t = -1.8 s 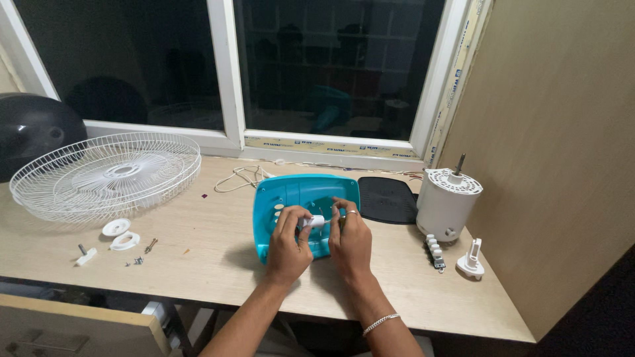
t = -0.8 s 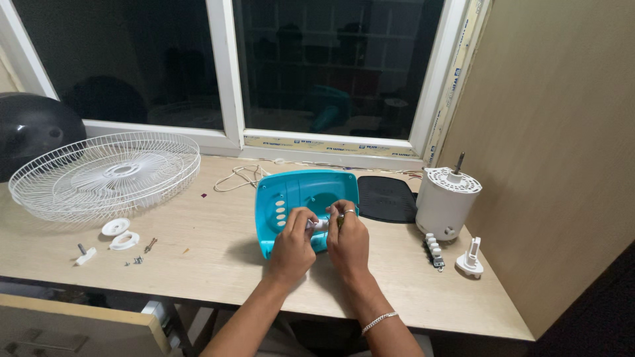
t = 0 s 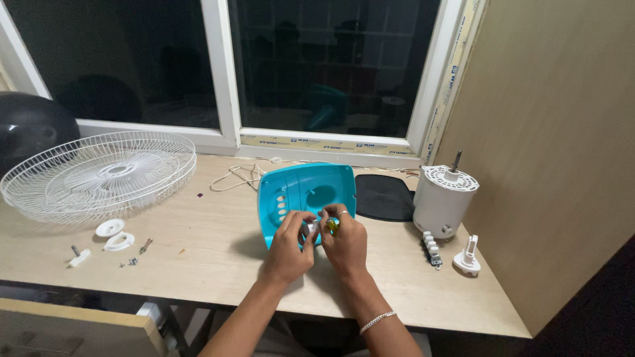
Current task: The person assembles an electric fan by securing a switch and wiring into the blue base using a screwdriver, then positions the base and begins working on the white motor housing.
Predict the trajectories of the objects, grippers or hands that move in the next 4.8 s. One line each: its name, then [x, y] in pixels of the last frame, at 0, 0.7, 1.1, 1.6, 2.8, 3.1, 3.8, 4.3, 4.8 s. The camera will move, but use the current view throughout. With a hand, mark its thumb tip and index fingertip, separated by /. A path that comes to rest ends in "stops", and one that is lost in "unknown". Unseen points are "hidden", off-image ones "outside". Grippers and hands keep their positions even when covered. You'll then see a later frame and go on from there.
yellow-handled screwdriver: [332, 225] [334, 257] [328, 261] [328, 262] [328, 264] [354, 257] [234, 259] [208, 259] [211, 261]
white capacitor with attached power cord: [313, 229] [312, 255] [309, 254] stops
left hand: [313, 234]/[314, 217] [314, 267]/[307, 246] [313, 262]/[307, 248] [310, 263]/[311, 251] [303, 259]/[308, 248] [290, 255]/[290, 249] [161, 275]/[157, 271] [123, 271]/[116, 265] [128, 268]/[117, 265]
right hand: [322, 213]/[327, 210] [325, 253]/[326, 240] [320, 265]/[320, 246] [320, 266]/[318, 248] [319, 262]/[317, 246] [340, 240]/[341, 241] [231, 256]/[224, 255] [199, 267]/[199, 259] [202, 268]/[199, 259]

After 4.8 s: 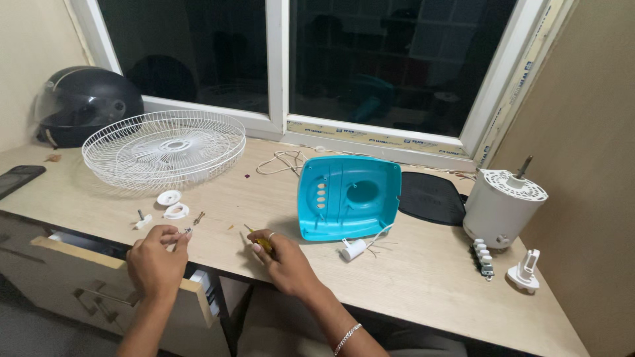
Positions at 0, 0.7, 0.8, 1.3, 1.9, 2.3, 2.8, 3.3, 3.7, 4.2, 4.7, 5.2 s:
blue plastic fan base: [348, 197] [348, 197] [348, 197] [348, 197] [348, 197] [348, 197] [348, 197] [348, 197] [348, 197] [348, 197] [348, 197] [328, 185]
yellow-handled screwdriver: [261, 241] [316, 237] [344, 232] [368, 241] [376, 244] [380, 243] [390, 237] [398, 242] [387, 239] [397, 237] [434, 208] [432, 204]
white capacitor with attached power cord: [353, 250] [353, 250] [353, 249] [350, 246] [355, 238] [356, 237] [356, 239] [339, 224] [356, 233] [380, 235] [417, 211] [417, 203]
left hand: [185, 238]/[175, 234] [287, 210]/[280, 208] [312, 212]/[304, 210] [351, 258]/[352, 234] [356, 248]/[358, 233] [350, 245]/[357, 229] [348, 230]/[343, 243] [329, 216]/[338, 230] [355, 248]/[347, 229] [361, 248]/[361, 232] [302, 205]/[281, 189] [286, 212]/[289, 207]
right hand: [253, 247]/[250, 238] [300, 237]/[300, 228] [327, 232]/[328, 224] [363, 249]/[355, 233] [371, 246]/[363, 227] [372, 245]/[367, 232] [385, 241]/[379, 221] [381, 239]/[385, 226] [360, 251]/[377, 223] [373, 244]/[389, 220] [414, 213]/[422, 199] [415, 206]/[421, 194]

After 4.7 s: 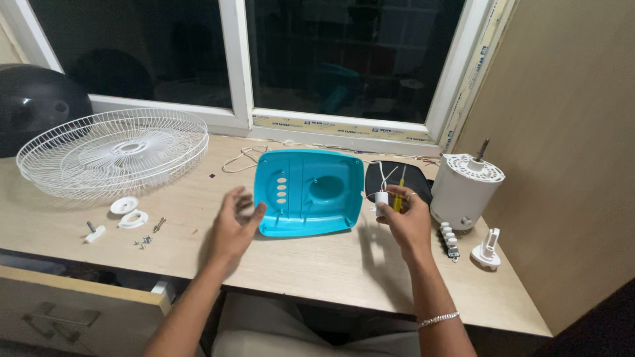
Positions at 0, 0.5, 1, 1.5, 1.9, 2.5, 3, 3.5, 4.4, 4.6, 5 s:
blue plastic fan base: [309, 192] [292, 180] [295, 191] [298, 200] [300, 201] [317, 203] [348, 225] stops
yellow-handled screwdriver: [399, 196] [397, 192] [380, 201] [386, 197] [395, 193] [394, 179] [356, 157] [277, 165] [425, 211] [424, 211] [419, 233]
white capacitor with attached power cord: [382, 200] [382, 193] [367, 203] [371, 195] [378, 190] [376, 176] [345, 170] [285, 177] [266, 179] [264, 181] [260, 185]
left hand: [267, 202]/[244, 187] [252, 210]/[256, 205] [253, 209]/[252, 199] [251, 208]/[250, 198] [245, 204]/[248, 199] [268, 215]/[266, 213] [305, 232]/[300, 229] [276, 198]/[274, 178] [262, 182]/[251, 170] [263, 185]/[248, 167] [262, 184]/[237, 163]
right hand: [380, 202]/[387, 188] [381, 195]/[386, 183] [366, 207]/[369, 194] [372, 200]/[376, 191] [381, 191]/[383, 185] [383, 181]/[384, 173] [351, 169]/[344, 164] [295, 172]/[281, 175] [393, 208]/[411, 190] [398, 211]/[411, 197] [390, 226]/[407, 236]

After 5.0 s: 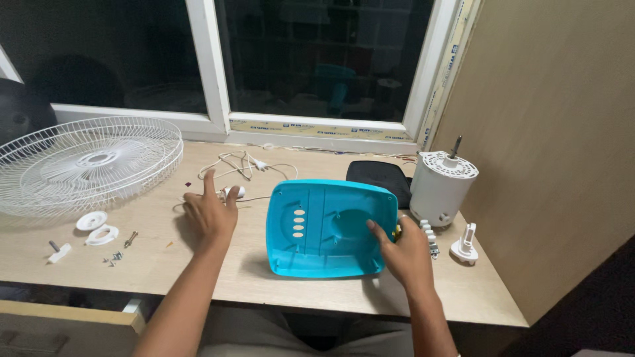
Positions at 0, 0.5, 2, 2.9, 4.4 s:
blue plastic fan base: [330, 228] [321, 225] [321, 202] [345, 206] [362, 205]
yellow-handled screwdriver: [397, 231] hidden [354, 237] [351, 256] [360, 262]
left hand: [238, 190]/[211, 170] [260, 217]/[266, 213] [299, 248]/[292, 220] [333, 277]/[320, 228] [278, 213]/[280, 208]
right hand: [369, 226]/[385, 235] [369, 225]/[365, 230] [359, 237]/[363, 204] [317, 274]/[338, 213] [338, 257]/[349, 250]

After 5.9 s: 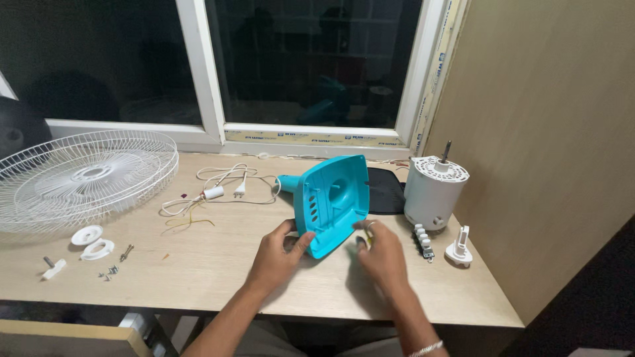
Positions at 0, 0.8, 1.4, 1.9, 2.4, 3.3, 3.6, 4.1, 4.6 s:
blue plastic fan base: [329, 203] [299, 191] [314, 186] [338, 167] [355, 184] [359, 193] [360, 193] [358, 192] [353, 190]
yellow-handled screwdriver: [369, 236] [352, 224] [365, 203] [393, 193] [386, 216] hidden hidden hidden hidden
black base cover plate: [383, 191] [362, 202] [358, 227] stops
left hand: [314, 236]/[309, 229] [292, 219]/[283, 209] [301, 214]/[293, 208] [320, 198]/[312, 188] [337, 220]/[334, 196] [336, 225]/[323, 195] [335, 225]/[323, 203] stops
right hand: [357, 242]/[356, 225] [339, 234]/[345, 225] [356, 198]/[352, 190] [385, 185]/[381, 181] [397, 180]/[375, 197] [383, 208]/[394, 216] [383, 210]/[393, 218] [369, 208]/[396, 216] [373, 206]/[389, 211]

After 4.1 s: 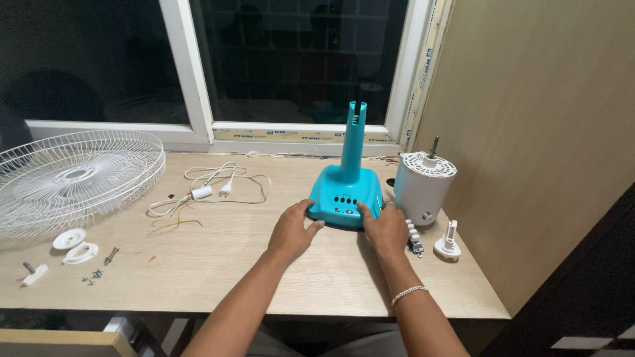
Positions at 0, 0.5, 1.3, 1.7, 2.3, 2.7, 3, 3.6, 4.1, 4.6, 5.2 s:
blue plastic fan base: [346, 189] [342, 187] [344, 188] [341, 186] [347, 183] [343, 184] [333, 184] [330, 185] [318, 185] [322, 183] [328, 186]
yellow-handled screwdriver: hidden hidden hidden [376, 207] [383, 205] [375, 206] [370, 206] [374, 206] [361, 207] [374, 207] [372, 209]
black base cover plate: [344, 228] [344, 228] [344, 228] [344, 228] [344, 228] [344, 228] [344, 228] [357, 213] [341, 217] [332, 220] hidden
left hand: [323, 223]/[312, 202] [323, 225]/[312, 202] [322, 226]/[313, 203] [320, 225]/[313, 199] [320, 228]/[321, 200] [319, 224]/[316, 200] [313, 211]/[301, 201] [320, 218]/[306, 190] [313, 217]/[305, 205] [308, 212]/[302, 208] [307, 219]/[304, 215]
right hand: [358, 205]/[385, 212] [362, 203]/[378, 207] [349, 211]/[381, 208] [345, 227]/[377, 202] [360, 217]/[383, 199] [357, 221]/[378, 198] [354, 220]/[369, 197] [369, 218]/[373, 207] [348, 205]/[367, 196] [352, 210]/[360, 201] [353, 218]/[363, 212]

